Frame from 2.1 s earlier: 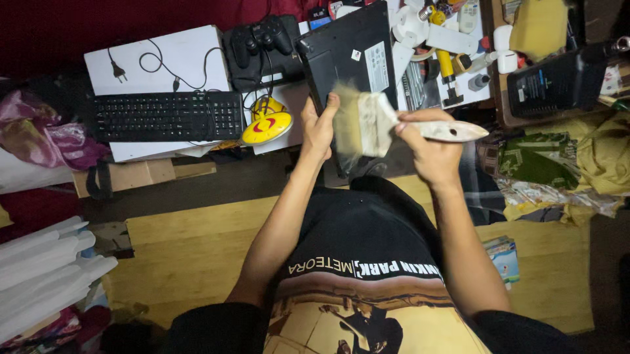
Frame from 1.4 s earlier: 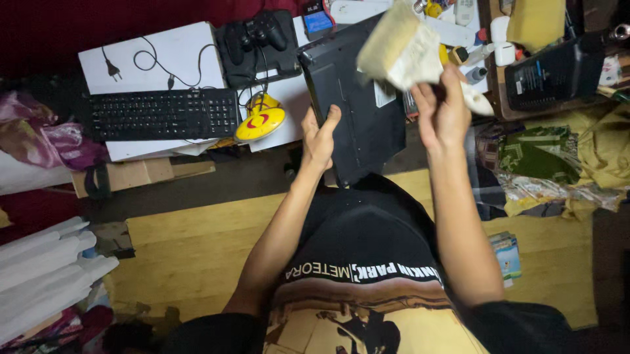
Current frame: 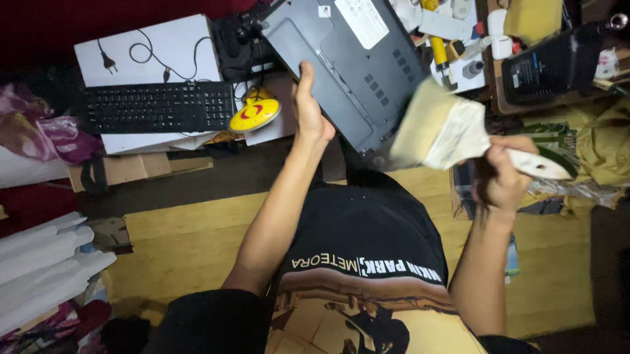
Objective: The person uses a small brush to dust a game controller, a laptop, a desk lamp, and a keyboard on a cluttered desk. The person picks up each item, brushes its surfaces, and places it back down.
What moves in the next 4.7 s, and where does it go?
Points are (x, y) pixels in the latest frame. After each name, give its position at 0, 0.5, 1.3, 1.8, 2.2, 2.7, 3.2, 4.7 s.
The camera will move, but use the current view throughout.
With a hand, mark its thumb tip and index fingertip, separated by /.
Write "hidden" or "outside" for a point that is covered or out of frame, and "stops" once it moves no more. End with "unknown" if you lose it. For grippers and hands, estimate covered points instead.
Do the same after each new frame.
black laptop with floral lid: (348, 71) (364, 62) (332, 109) (308, 69) (304, 68) (307, 66) (308, 72) (315, 91)
wide paintbrush with white handle: (468, 138) (447, 159) (423, 123) (351, 125) (323, 113) (329, 114) (329, 117) (359, 24)
left hand: (302, 64)/(317, 51) (303, 60)/(332, 49) (318, 95)/(315, 92) (319, 70)/(304, 73) (323, 73)/(302, 72) (323, 72)/(298, 66) (325, 76)/(297, 73) (324, 100)/(298, 92)
right hand: (485, 151)/(490, 148) (442, 181)/(447, 177) (413, 124)/(399, 111) (309, 132)/(325, 93) (305, 122)/(319, 88) (308, 120)/(317, 92) (310, 122)/(317, 95) (356, 26)/(364, 20)

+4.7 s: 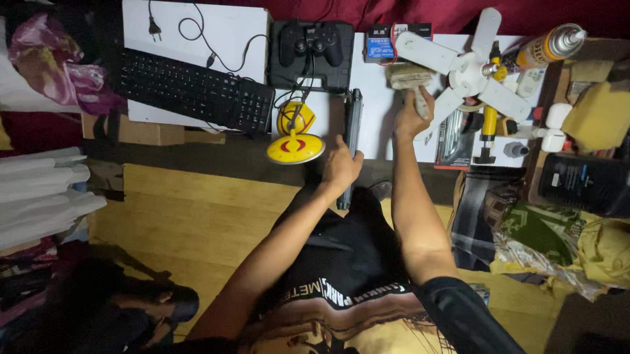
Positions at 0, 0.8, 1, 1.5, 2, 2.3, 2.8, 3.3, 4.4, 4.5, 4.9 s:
black laptop with floral lid: (352, 140) (356, 140) (355, 141) (355, 144) (339, 162) (340, 164) (336, 188) (332, 194) (332, 190) stops
wide paintbrush with white handle: (414, 87) (378, 79) (389, 99) (401, 117) (379, 112) (386, 110) (409, 130) (398, 175) (433, 163) (422, 166) (416, 186)
left hand: (359, 152)/(335, 134) (362, 153)/(337, 135) (361, 153)/(338, 136) (363, 158)/(340, 139) (345, 180)/(325, 158) (341, 187)/(323, 163) (325, 210)/(318, 183) stops
right hand: (411, 89)/(421, 84) (372, 77)/(382, 77) (383, 93)/(393, 90) (398, 117)/(408, 116) (377, 119)/(386, 110) (381, 119)/(386, 110) (402, 134)/(411, 132) (398, 173)/(404, 174) (423, 165)/(437, 159) (416, 172)/(425, 165) (417, 186)/(421, 181)

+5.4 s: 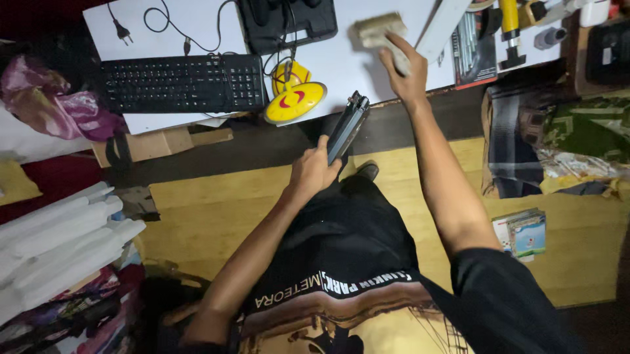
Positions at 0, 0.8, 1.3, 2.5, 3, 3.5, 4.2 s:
black laptop with floral lid: (343, 136) (341, 142) (343, 143) (359, 64) (352, 65) (347, 69) (354, 78)
wide paintbrush with white handle: (388, 41) (367, 61) (408, 123) (380, 143) (365, 145) (380, 140) (391, 140)
left hand: (338, 161)/(325, 138) (333, 169)/(321, 141) (331, 170)/(321, 142) (373, 85)/(347, 68) (371, 84)/(347, 73) (371, 86)/(338, 76) (335, 129)/(318, 123)
right hand: (382, 52)/(390, 34) (364, 72)/(366, 59) (402, 124)/(408, 117) (342, 136)/(363, 109) (346, 134)/(360, 107) (363, 131)/(371, 102) (376, 129)/(384, 105)

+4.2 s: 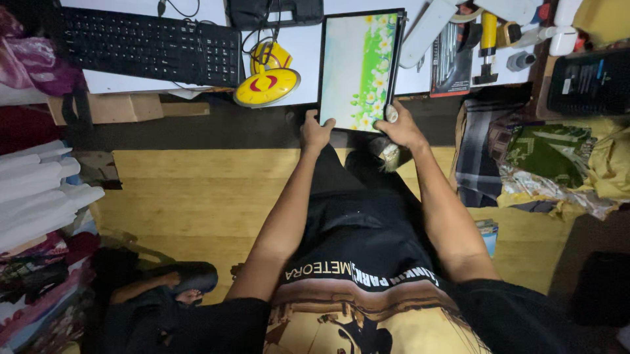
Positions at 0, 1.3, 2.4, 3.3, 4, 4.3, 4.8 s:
black laptop with floral lid: (360, 71) (367, 71) (367, 51) (368, 59) (357, 58) (355, 55) (365, 60)
wide paintbrush with white handle: (390, 138) (398, 129) (411, 126) (381, 129) (373, 128) (389, 127) (426, 124)
left hand: (333, 120)/(316, 112) (336, 120)/(323, 110) (339, 96)/(332, 98) (330, 96)/(340, 110) (328, 109)/(329, 83) stops
right hand: (377, 124)/(386, 103) (382, 112)/(389, 108) (385, 107)/(399, 109) (331, 117)/(360, 89) (334, 118)/(355, 91) (346, 119)/(366, 91) (405, 119)/(413, 85)

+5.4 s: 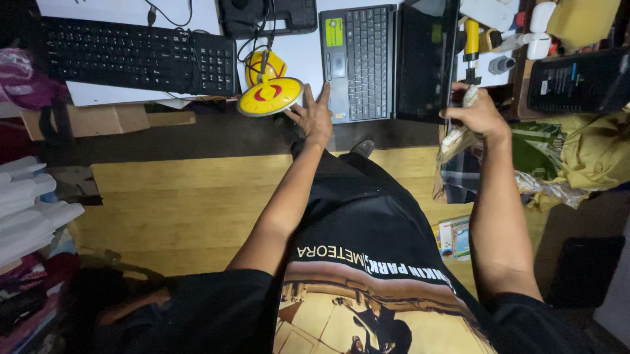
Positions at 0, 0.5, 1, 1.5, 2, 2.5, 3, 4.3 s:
wide paintbrush with white handle: (461, 123) (488, 138) (374, 56) (377, 31) (374, 80) (374, 83) (373, 80) (344, 120)
left hand: (330, 114)/(328, 84) (332, 114)/(328, 84) (335, 124)/(330, 86) (331, 126)/(330, 86) (328, 125)/(326, 84) (324, 123)/(323, 83) (325, 123)/(326, 83) (312, 148)/(308, 127)
right hand: (445, 115)/(448, 92) (497, 95)/(492, 95) (368, 68)/(375, 56) (364, 47)/(375, 32) (371, 87)/(373, 75) (368, 93)/(372, 86) (366, 96)/(370, 80) (339, 138)/(342, 126)

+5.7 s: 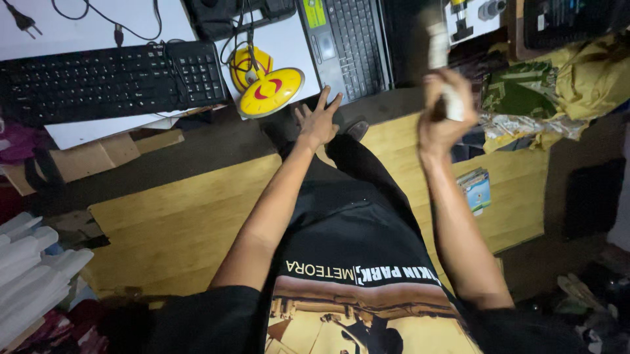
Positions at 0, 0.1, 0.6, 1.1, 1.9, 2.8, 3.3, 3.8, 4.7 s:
black laptop with floral lid: (372, 44) (372, 44) (372, 44) (372, 44) (372, 44) (372, 44) (372, 44) (372, 44) (371, 57)
wide paintbrush with white handle: (441, 63) (396, 67) (435, 14) outside outside outside outside (428, 10) (322, 57)
left hand: (336, 129)/(341, 95) (337, 129)/(340, 95) (337, 125)/(338, 91) (336, 120)/(339, 88) (333, 118)/(335, 84) (326, 94)/(320, 58) (333, 92)/(329, 55) (352, 77)/(340, 36) (337, 69)/(339, 55)
right hand: (427, 79)/(436, 71) (390, 76)/(398, 68) (425, 25)/(429, 20) outside outside outside outside (419, 17)/(428, 13) (411, 67)/(445, 24)

